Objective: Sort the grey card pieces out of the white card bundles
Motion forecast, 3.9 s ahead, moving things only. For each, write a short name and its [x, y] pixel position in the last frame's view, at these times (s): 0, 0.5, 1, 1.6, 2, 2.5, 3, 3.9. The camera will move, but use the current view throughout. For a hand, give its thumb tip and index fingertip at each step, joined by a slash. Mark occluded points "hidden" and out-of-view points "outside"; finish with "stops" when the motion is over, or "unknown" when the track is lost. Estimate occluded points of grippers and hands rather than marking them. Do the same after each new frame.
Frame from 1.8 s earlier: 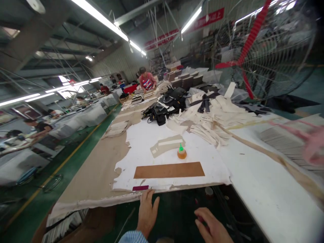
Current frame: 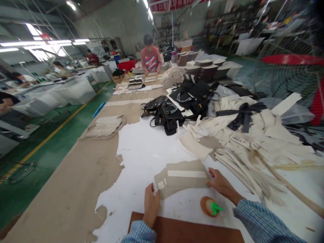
stack of grey card pieces with a white strip: [182, 177] [179, 178] [177, 178] [176, 176] [178, 177] [177, 169] [178, 173] [179, 175]
left hand: [156, 190]/[152, 184] [161, 181]/[154, 180] [164, 180]/[158, 180] [171, 175]/[167, 176] [174, 176]/[173, 170] [170, 177]/[167, 169] [168, 178]/[166, 176] [168, 178]/[168, 176]
right hand: [207, 181]/[207, 170] [198, 178]/[194, 163] [199, 180]/[192, 163] [200, 178]/[192, 160] [199, 176]/[195, 158] [196, 168]/[193, 162] [194, 169]/[193, 166] [195, 170]/[194, 169]

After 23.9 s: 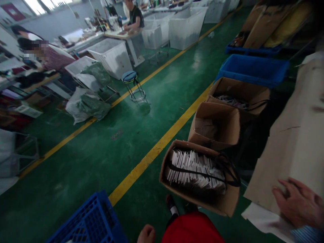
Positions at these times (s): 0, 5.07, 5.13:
right hand: [275, 184]/[277, 180] [182, 159]/[191, 154] [183, 156]/[191, 151]

